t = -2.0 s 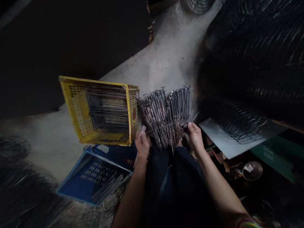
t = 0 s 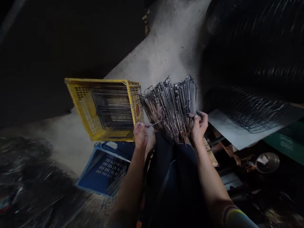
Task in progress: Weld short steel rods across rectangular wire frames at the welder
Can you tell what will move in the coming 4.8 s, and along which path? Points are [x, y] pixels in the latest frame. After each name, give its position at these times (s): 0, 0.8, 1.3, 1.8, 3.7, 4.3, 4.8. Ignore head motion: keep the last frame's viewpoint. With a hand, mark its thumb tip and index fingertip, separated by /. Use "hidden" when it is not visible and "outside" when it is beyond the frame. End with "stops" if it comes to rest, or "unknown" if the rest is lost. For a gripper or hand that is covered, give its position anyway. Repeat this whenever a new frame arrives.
large bundle of rectangular wire frames: [171, 109] [171, 109] [171, 109] [171, 109] [158, 112] [154, 117] [156, 115]
thin tie wire: [169, 119] [170, 133] [166, 130] [166, 138] [168, 129] [165, 132] [167, 130]
left hand: [143, 122]/[142, 124] [154, 130]/[152, 131] [158, 142]/[158, 143] [173, 144]/[169, 147] [170, 139]/[172, 132] [158, 138]/[163, 135] [159, 135]/[161, 139]
right hand: [197, 116]/[198, 114] [190, 138]/[190, 135] [183, 161]/[179, 160] [164, 151]/[157, 145] [163, 131]/[168, 130] [176, 127]/[178, 126] [171, 127]/[179, 132]

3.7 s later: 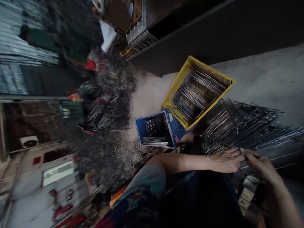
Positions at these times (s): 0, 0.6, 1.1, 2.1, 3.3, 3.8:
large bundle of rectangular wire frames: [242, 130] [231, 130] [243, 132] [245, 135] [245, 135] [241, 133]
thin tie wire: [243, 154] [229, 150] [245, 154] [220, 143] [223, 142] [221, 144]
left hand: [239, 164]/[243, 159] [221, 150]/[225, 151] [230, 149]/[227, 153] [225, 146]/[225, 150] [216, 141]/[221, 140] [219, 146]/[217, 147]
right hand: [239, 151]/[240, 153] [249, 158]/[250, 158] [258, 158]/[260, 168] [232, 141]/[228, 140] [223, 145]/[222, 146] [222, 146]/[222, 144]

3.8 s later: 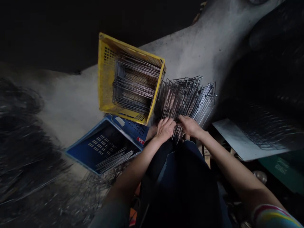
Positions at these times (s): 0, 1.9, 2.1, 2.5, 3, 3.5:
large bundle of rectangular wire frames: [185, 104] [171, 126] [85, 124] outside [71, 86] [78, 90]

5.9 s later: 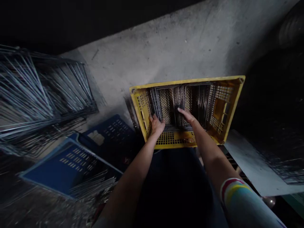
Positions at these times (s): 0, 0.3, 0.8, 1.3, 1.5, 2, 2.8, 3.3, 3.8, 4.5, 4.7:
yellow plastic crate: [186, 113] [186, 113] [189, 112] [188, 113] [185, 115] [192, 122] [190, 134] [192, 135] [188, 129] [187, 124] [189, 124]
small stack of rectangular wire frames: [181, 106] [182, 106] [183, 108] [184, 112] [184, 115] [191, 123] [189, 135] [187, 137] [184, 134] [185, 130] [188, 129]
left hand: [165, 119]/[155, 113] [160, 119]/[149, 106] [136, 112]/[142, 113] [136, 111]/[142, 112] [134, 111]/[141, 112] [145, 116]/[149, 113] [179, 109]/[176, 104] [180, 106]/[173, 108] [171, 99]/[165, 100] [163, 103]/[160, 102] [152, 111]/[150, 103]

